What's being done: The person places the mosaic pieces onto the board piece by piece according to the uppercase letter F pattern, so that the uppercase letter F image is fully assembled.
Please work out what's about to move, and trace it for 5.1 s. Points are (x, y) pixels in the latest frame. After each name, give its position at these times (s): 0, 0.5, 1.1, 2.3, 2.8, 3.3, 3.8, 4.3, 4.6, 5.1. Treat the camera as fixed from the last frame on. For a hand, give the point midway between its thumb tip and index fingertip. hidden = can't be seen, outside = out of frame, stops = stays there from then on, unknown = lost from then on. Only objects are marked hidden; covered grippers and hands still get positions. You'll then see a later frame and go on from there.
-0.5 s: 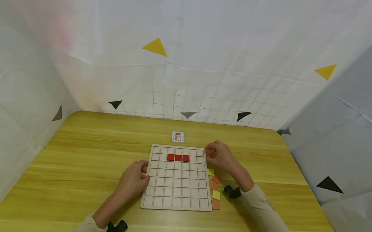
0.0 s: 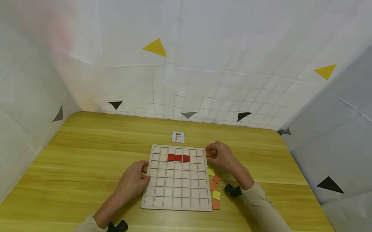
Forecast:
orange square tile: (209, 153) (210, 153) (209, 154) (205, 154) (201, 156) (197, 157) (192, 159) (186, 160) (183, 160) (178, 163)
right hand: (211, 155) (211, 154) (212, 155) (207, 156) (202, 158) (199, 159) (194, 160) (188, 161) (185, 162) (180, 164)

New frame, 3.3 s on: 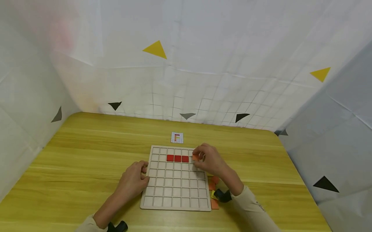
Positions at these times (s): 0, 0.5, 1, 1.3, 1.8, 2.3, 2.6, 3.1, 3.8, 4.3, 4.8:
orange square tile: (196, 157) (191, 159) (185, 160) (182, 161) (177, 163) (174, 164) (172, 165) stops
right hand: (198, 160) (193, 160) (188, 162) (184, 162) (179, 165) (176, 166) (175, 166) (173, 166) (172, 166) (175, 165) (181, 166)

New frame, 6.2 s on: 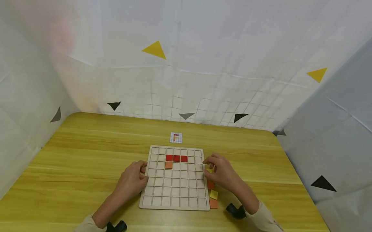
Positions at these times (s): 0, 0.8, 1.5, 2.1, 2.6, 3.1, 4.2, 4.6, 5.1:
orange square tile: (215, 179) (215, 179) (215, 178) (216, 177) (218, 176) (217, 174) (208, 173) (203, 172) (198, 172)
right hand: (208, 169) (216, 177) (217, 180) (219, 179) (221, 177) (220, 176) (211, 174) (206, 174) (200, 174)

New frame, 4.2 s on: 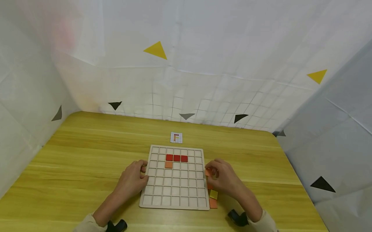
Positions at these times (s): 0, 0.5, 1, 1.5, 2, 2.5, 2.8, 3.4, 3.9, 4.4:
orange square tile: (208, 173) (203, 172) (198, 172) (191, 172) (185, 173) (181, 173) (179, 173) (174, 173) (171, 172) (168, 173)
right hand: (211, 174) (206, 174) (200, 174) (193, 174) (187, 175) (184, 174) (182, 174) (177, 174) (174, 174) (171, 174)

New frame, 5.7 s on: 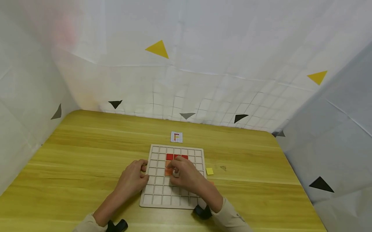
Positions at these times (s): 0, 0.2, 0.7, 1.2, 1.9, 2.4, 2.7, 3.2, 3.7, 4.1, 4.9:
right hand: (174, 173) (178, 172) (187, 170) (195, 170) (204, 174) (208, 176) (209, 178) (211, 181) stops

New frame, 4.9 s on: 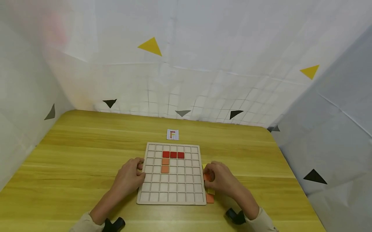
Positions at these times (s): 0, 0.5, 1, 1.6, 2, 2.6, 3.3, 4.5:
orange square tile: (207, 177) (206, 175) (204, 174) (198, 174) (194, 175) (189, 176) (183, 175) (174, 174)
right hand: (209, 179) (208, 177) (204, 177) (199, 176) (195, 176) (190, 178) (185, 176) (175, 177)

